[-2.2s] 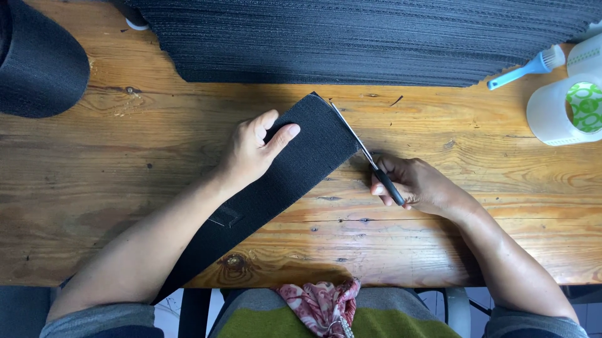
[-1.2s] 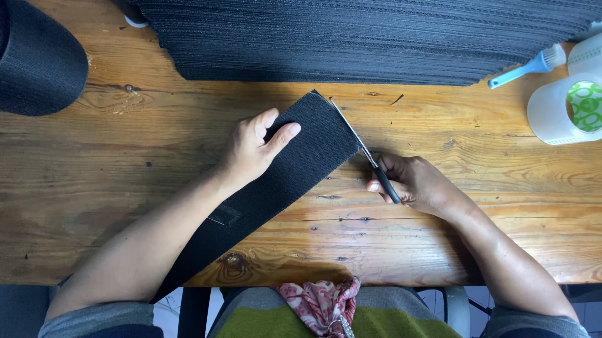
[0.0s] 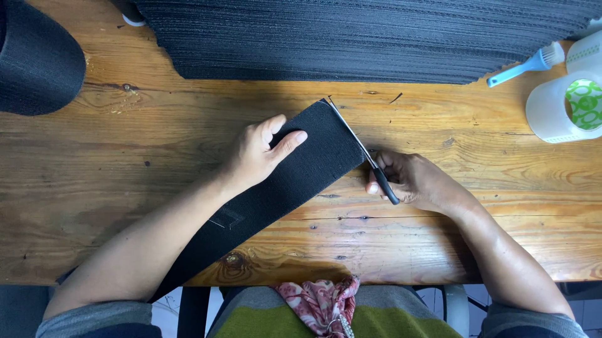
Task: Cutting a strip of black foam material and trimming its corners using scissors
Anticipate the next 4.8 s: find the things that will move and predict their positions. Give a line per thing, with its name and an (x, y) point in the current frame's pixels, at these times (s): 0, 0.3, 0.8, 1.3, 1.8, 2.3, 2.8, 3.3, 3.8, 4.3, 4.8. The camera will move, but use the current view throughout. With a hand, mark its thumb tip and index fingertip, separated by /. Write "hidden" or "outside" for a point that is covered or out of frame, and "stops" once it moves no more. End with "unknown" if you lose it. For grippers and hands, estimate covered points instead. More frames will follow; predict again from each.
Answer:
left hand: (303, 131)/(278, 147) (302, 131)/(278, 145) (306, 132)/(280, 147) (304, 132)/(279, 146) (308, 140)/(286, 151) (307, 139)/(286, 152) (308, 142)/(287, 154) (308, 140)/(284, 154) (309, 143)/(286, 155) stops

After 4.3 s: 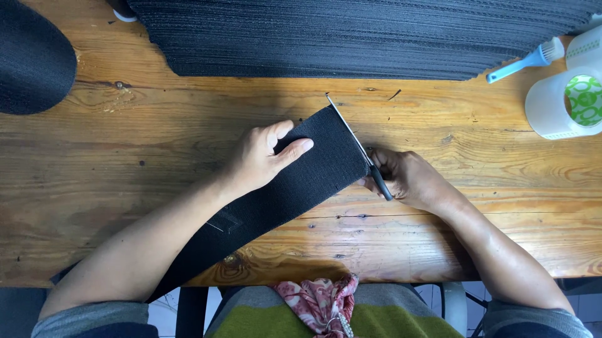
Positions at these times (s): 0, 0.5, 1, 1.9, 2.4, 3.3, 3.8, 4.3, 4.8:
black-handled scissors: (365, 155) (365, 153) (364, 155) (364, 154) (391, 128) (381, 139) (369, 139) (364, 138) (363, 137)
right hand: (359, 182)/(375, 180) (364, 186)/(375, 180) (362, 184)/(375, 179) (359, 187)/(374, 180) (370, 166)/(374, 156) (385, 175)/(387, 156) (380, 179)/(392, 151) (375, 178)/(391, 153) (372, 174)/(386, 151)

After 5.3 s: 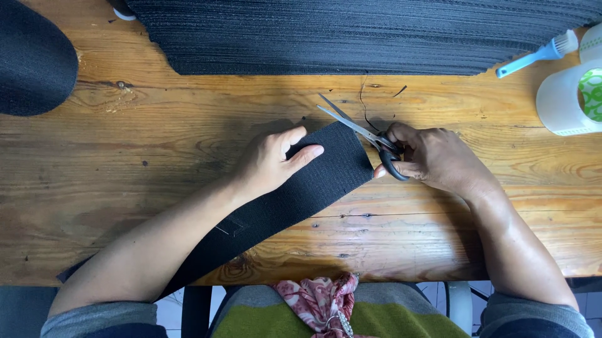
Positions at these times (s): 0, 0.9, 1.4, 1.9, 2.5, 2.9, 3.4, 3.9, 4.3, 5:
black-handled scissors: (369, 136) (382, 136) (377, 139) (376, 139) stops
right hand: (377, 173)/(392, 149) (389, 173)/(407, 159) (389, 177)/(407, 155) (387, 177)/(405, 153) (389, 175)/(402, 156) (387, 175)/(404, 153) (385, 173)/(403, 154) (383, 171)/(401, 159) (384, 170)/(404, 161) (383, 171)/(394, 156)

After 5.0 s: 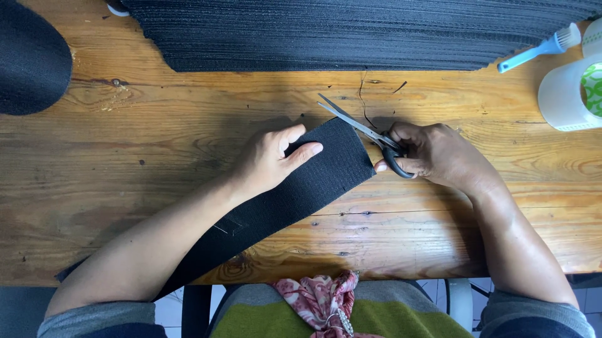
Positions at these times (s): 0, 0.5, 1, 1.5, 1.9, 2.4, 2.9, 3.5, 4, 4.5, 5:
right hand: (383, 168)/(395, 154) (382, 163)/(399, 158) (395, 173)/(409, 158) (387, 178)/(404, 159) (385, 177)/(403, 160) (382, 175)/(404, 162) (381, 173)/(400, 159) (377, 172)/(392, 158) (376, 169)/(392, 157) (381, 171)/(390, 154) (379, 168)/(392, 152)

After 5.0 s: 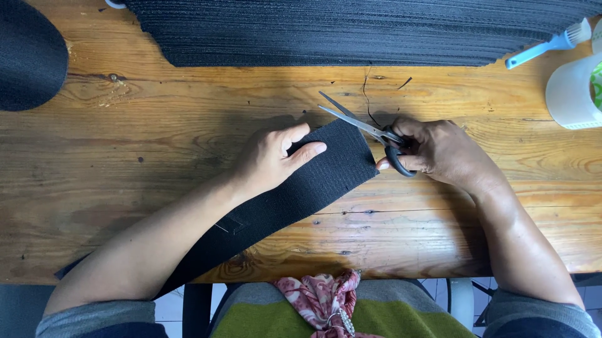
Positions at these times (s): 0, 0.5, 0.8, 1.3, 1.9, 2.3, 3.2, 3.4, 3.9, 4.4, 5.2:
black foam strip: (257, 212) (256, 213) (257, 213) (256, 213) (257, 214) (256, 213) (257, 213) (256, 214) (256, 213) (257, 212) (242, 206)
black-handled scissors: (373, 131) (373, 131) (373, 132) (373, 131) (374, 129) (377, 130) (378, 131) (377, 132) (378, 130) (400, 106) (473, 95)
left hand: (321, 143)/(295, 156) (322, 142)/(293, 156) (323, 144)/(294, 158) (322, 143)/(295, 156) (323, 147)/(300, 152) (323, 149)/(303, 151) (324, 148)/(306, 149) (323, 148)/(304, 152) (323, 150)/(311, 144) (323, 148)/(300, 150) (289, 122)/(299, 118)
right hand: (382, 166)/(395, 149) (379, 165)/(392, 146) (380, 165)/(392, 145) (386, 164)/(396, 144) (393, 162)/(404, 146) (393, 163)/(403, 141) (395, 162)/(405, 138) (395, 163)/(409, 144) (396, 153)/(408, 137) (420, 134)/(415, 128) (499, 116)/(501, 93)

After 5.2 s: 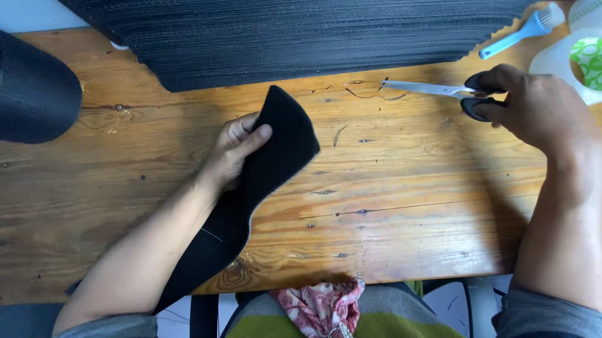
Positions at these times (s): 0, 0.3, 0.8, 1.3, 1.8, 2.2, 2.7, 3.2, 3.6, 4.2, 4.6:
black foam strip: (230, 212) (227, 214) (243, 218) (247, 225) (240, 235) (245, 246) (243, 241) (240, 240) (236, 235) stops
black-handled scissors: (450, 91) (450, 88) (433, 109) (428, 114) (428, 114) (428, 114) (428, 114) (428, 114) (429, 110) (415, 119) (410, 94)
left hand: (268, 130)/(279, 128) (265, 128)/(274, 122) (292, 143)/(274, 155) (300, 145)/(279, 160) (286, 135)/(271, 152) (262, 142)/(259, 156) (259, 147)/(256, 155) (254, 143)/(252, 153) (241, 140)/(237, 157) (237, 137)/(237, 148) (235, 138)/(239, 142)
right hand: (478, 108)/(477, 86) (479, 111)/(490, 97) (488, 118)/(473, 109) (363, 181)/(366, 177) (344, 151)/(349, 167) (325, 148)/(330, 162) (322, 149)/(326, 167) (336, 149)/(336, 151) (465, 117)/(458, 102) (448, 130)/(446, 112) (438, 128)/(421, 115)

